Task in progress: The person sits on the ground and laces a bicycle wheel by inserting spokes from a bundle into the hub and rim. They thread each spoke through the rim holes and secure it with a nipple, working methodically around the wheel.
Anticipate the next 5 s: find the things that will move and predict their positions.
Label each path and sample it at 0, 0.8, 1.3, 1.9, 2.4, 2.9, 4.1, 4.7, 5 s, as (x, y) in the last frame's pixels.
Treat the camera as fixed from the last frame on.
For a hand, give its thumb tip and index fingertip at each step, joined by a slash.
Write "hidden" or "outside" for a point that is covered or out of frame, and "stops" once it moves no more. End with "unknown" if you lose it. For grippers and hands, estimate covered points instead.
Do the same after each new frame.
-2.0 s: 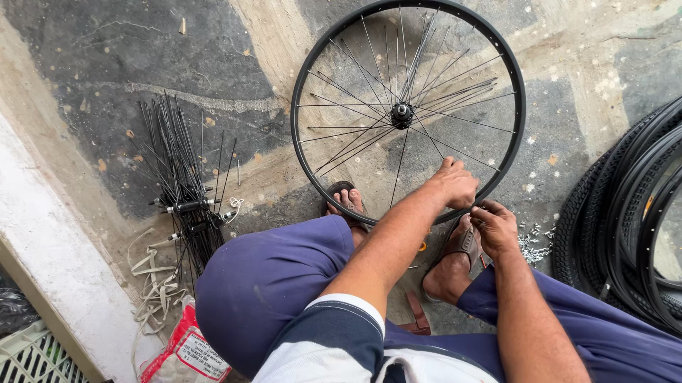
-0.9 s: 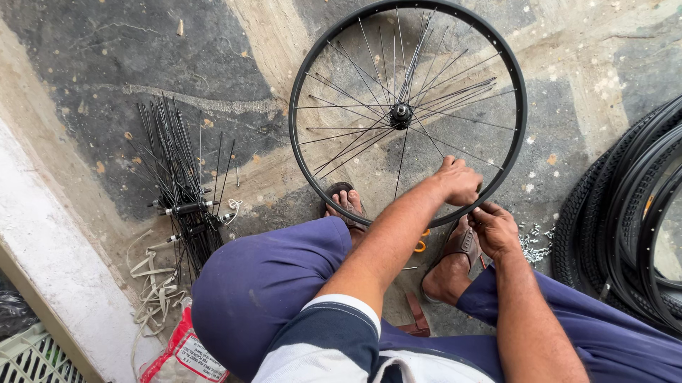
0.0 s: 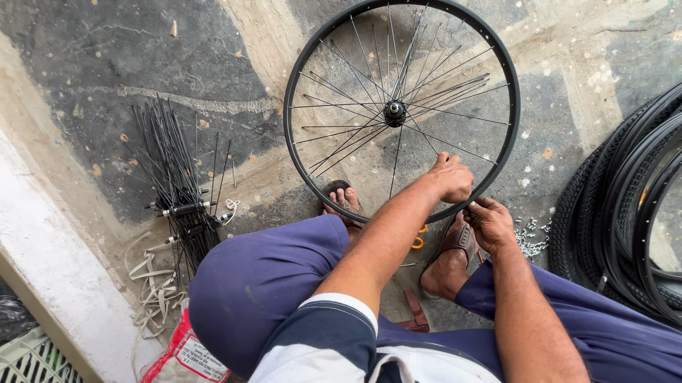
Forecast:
left hand: (462, 192)/(462, 194) (411, 149)/(402, 145) (383, 110)/(380, 109) (369, 116)/(368, 119) (356, 135)/(339, 142) (403, 168)/(398, 163) (466, 185)/(464, 190) (469, 186)/(464, 190) (470, 190)/(464, 189)
right hand: (471, 203)/(467, 198) (461, 195)/(458, 191) (459, 206)/(456, 205) (461, 201)/(459, 198) (457, 197)/(454, 194) (457, 188)/(455, 185) (481, 203)/(481, 198) (472, 203)/(475, 199) (473, 201)/(476, 198)

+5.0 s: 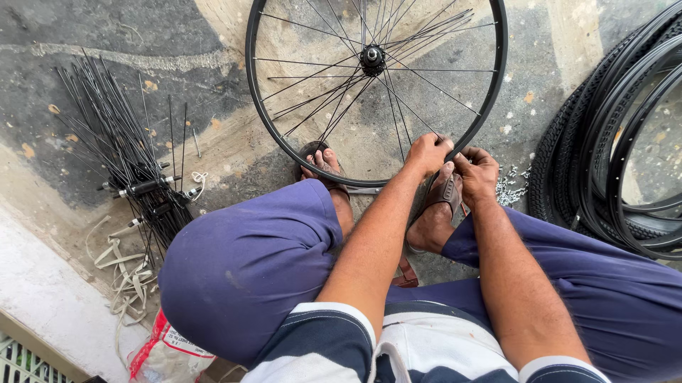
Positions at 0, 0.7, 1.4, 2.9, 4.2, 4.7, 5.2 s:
left hand: (451, 142)/(445, 141) (453, 143)/(444, 141) (447, 147)/(436, 148) (437, 152)/(437, 148) (445, 143)/(443, 146) stops

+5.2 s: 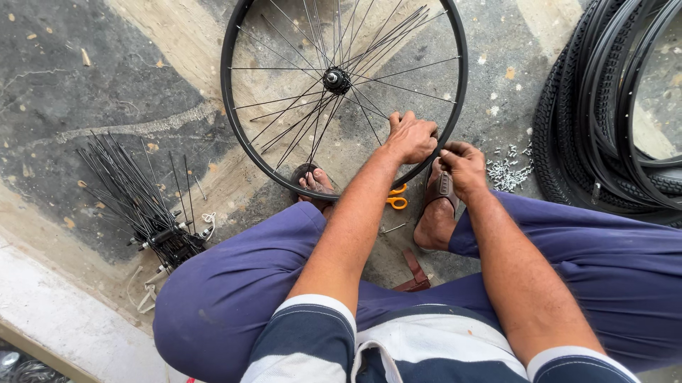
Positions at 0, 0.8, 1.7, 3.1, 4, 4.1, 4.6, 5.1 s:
black spoked bicycle wheel: (339, 79) (338, 78) (342, 73) (355, 72) (349, 73) stops
left hand: (431, 142)/(431, 142) (431, 139)/(428, 140) (422, 131)/(399, 117) (445, 135)/(442, 130) (433, 121)/(424, 122) (444, 129)/(448, 111) (439, 145)/(445, 125) (440, 146)/(445, 126)
right hand: (442, 150)/(442, 144) (429, 152)/(428, 149) (444, 153)/(441, 148) (455, 149)/(458, 142) (451, 146)/(456, 141) (448, 150)/(452, 140) (445, 152)/(448, 145) (446, 152)/(448, 145)

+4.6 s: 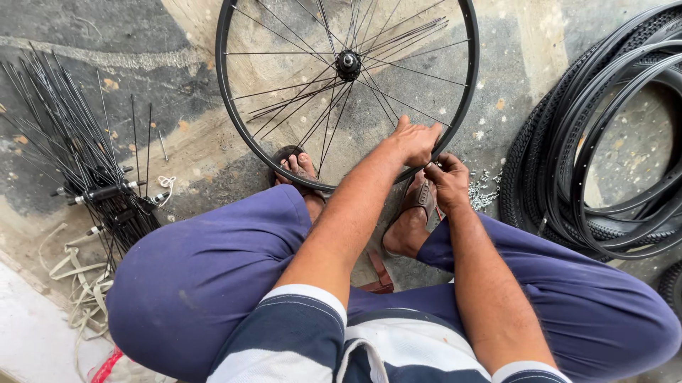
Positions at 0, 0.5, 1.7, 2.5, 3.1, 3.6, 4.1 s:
black spoked bicycle wheel: (347, 65) (347, 65) (346, 67) (341, 71) (341, 68) (333, 71) (331, 71)
left hand: (422, 155)/(431, 137) (424, 157)/(432, 139) (420, 154)/(432, 143) (441, 134)/(437, 131) (434, 136)/(433, 135) (428, 130)/(421, 132) (420, 131)/(413, 132)
right hand: (426, 163)/(430, 157) (427, 164)/(430, 157) (449, 135)/(453, 127) (445, 140)/(447, 134) (444, 140)/(448, 134) (440, 132)/(428, 138) (433, 134)/(421, 143)

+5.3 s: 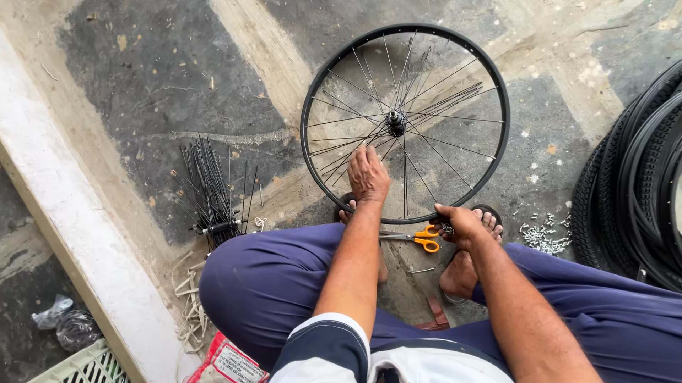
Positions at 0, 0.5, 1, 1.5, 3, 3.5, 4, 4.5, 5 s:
left hand: (381, 157)/(370, 141) (380, 162)/(374, 158) (377, 164)/(372, 160) (389, 186)/(385, 154) (475, 195)/(469, 202) (477, 197)/(471, 203) (475, 201)/(471, 206) (470, 203)/(468, 194) (454, 205)/(452, 203)
right hand: (437, 205)/(432, 220) (448, 201)/(445, 216) (446, 198)/(442, 214) (459, 182)/(457, 201) (493, 217)/(494, 212) (482, 218)/(483, 214) (478, 217)/(481, 214) (470, 212)/(472, 209) (457, 210)/(459, 208)

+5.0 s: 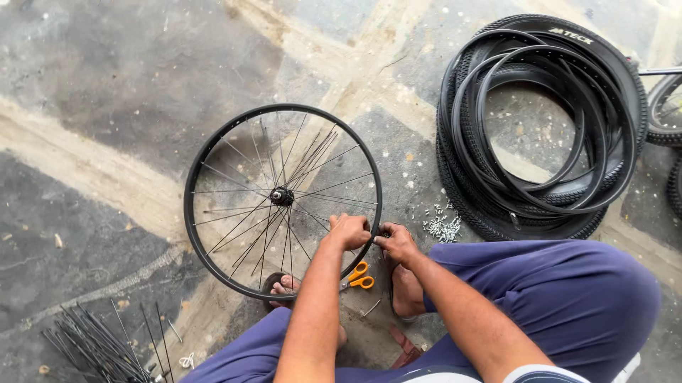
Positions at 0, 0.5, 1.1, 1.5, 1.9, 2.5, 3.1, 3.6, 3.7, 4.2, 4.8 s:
black spoked bicycle wheel: (282, 199) (282, 200) (284, 200) (285, 199) (284, 199) (285, 195) (284, 195) (286, 191) (286, 192) (296, 191) (295, 190)
left hand: (367, 234)/(365, 233) (367, 235)/(364, 234) (368, 232)/(367, 229) (368, 229)/(366, 231) (370, 232)/(368, 228) (370, 228)/(368, 228) (338, 213)/(306, 219) (361, 238)/(353, 235) (368, 227)/(360, 224) (379, 216)/(373, 213) (379, 216)/(374, 215)
right hand: (371, 238)/(372, 235) (371, 241)/(374, 234) (377, 233)/(379, 229) (378, 237)/(375, 231) (382, 236)/(379, 233) (381, 241)/(385, 236) (389, 220)/(387, 220) (392, 220)/(392, 217) (391, 225)/(393, 223) stops

